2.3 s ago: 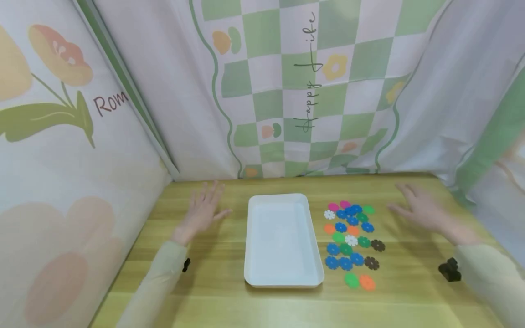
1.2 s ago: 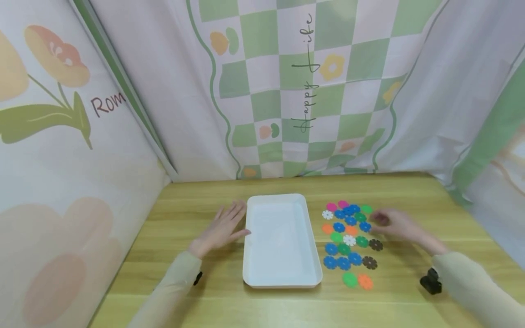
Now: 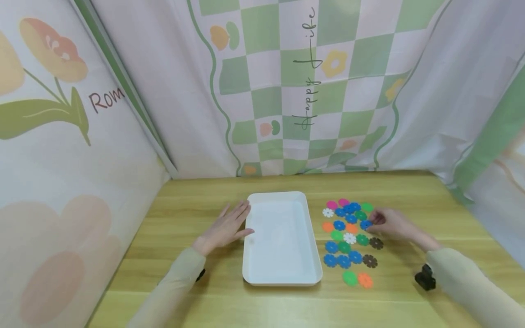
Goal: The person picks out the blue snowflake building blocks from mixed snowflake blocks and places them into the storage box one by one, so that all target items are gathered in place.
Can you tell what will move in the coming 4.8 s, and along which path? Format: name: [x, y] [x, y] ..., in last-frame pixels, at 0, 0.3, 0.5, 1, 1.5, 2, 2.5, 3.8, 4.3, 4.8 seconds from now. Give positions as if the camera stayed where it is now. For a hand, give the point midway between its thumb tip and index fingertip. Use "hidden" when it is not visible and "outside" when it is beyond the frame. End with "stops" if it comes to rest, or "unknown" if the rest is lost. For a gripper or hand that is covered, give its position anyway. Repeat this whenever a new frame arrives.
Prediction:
blue snowflake block: [366, 225] [366, 226] [364, 226] [360, 225] [336, 223] [307, 234] [283, 248] [266, 265] stops
right hand: [378, 228] [379, 227] [379, 226] [374, 223] [351, 221] [321, 230] [297, 243] [280, 259] [288, 252] [321, 231]

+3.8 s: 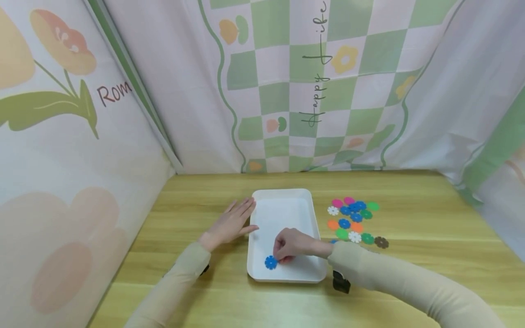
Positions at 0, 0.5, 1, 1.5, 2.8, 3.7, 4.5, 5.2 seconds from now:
blue snowflake block: [360, 205] [360, 205] [360, 205] hidden [356, 206] [358, 206] [357, 202] [325, 211]
right hand: [285, 256] [293, 249] [328, 229] [366, 205] [371, 206] [373, 204] [370, 200] [338, 209]

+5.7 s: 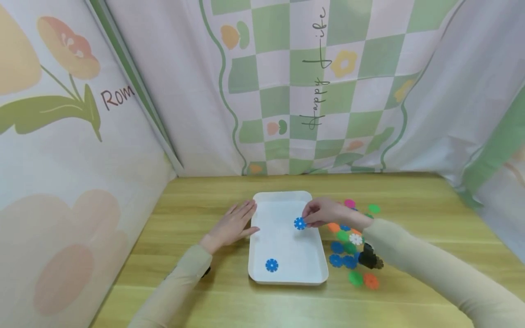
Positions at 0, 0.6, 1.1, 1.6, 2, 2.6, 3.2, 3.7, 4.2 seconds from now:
blue snowflake block: [300, 223] [278, 245] [273, 249] [273, 251] stops
right hand: [314, 221] [292, 241] [285, 244] [286, 247] [285, 247] [295, 236] [343, 206] [364, 207] [365, 212]

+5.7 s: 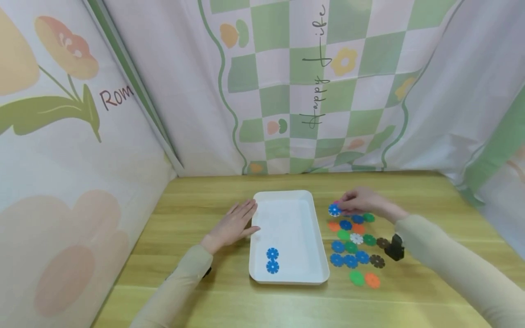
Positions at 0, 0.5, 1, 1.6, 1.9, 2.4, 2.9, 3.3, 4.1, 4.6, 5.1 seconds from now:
blue snowflake block: [334, 209] [307, 215] [285, 228] [274, 238] [273, 240] stops
right hand: [348, 208] [322, 213] [300, 225] [288, 233] [287, 235] [286, 236] [285, 235] [293, 229] [353, 209] [369, 218] [369, 220]

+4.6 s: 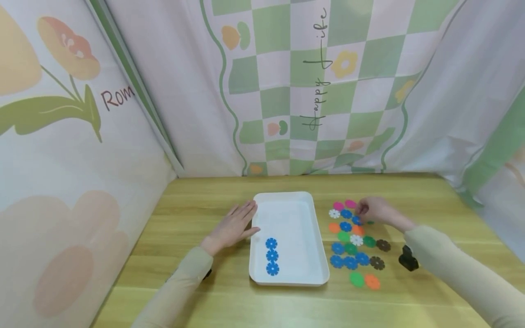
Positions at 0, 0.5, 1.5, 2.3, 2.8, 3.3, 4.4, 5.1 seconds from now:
blue snowflake block: [358, 220] [357, 219] [354, 216] [318, 208] [295, 215] [278, 223] [273, 231] [271, 232]
right hand: [369, 219] [368, 221] [367, 214] [331, 206] [309, 211] [292, 219] [285, 226] [283, 226]

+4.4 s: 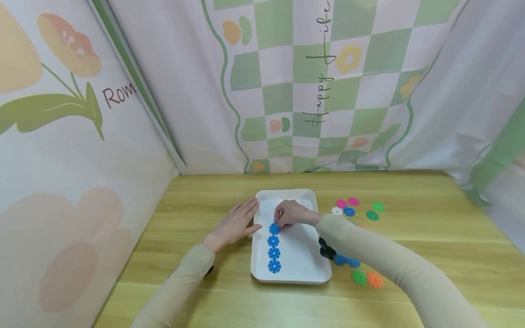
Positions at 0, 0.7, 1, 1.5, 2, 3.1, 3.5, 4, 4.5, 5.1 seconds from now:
blue snowflake block: [349, 211] [349, 211] [349, 211] [349, 211] [349, 211] [348, 211] [349, 212] [338, 207] [321, 200] [290, 206]
right hand: [287, 224] [285, 224] [291, 218] [327, 206] [355, 207] [361, 212] [361, 210] [351, 203] [334, 198] [303, 202]

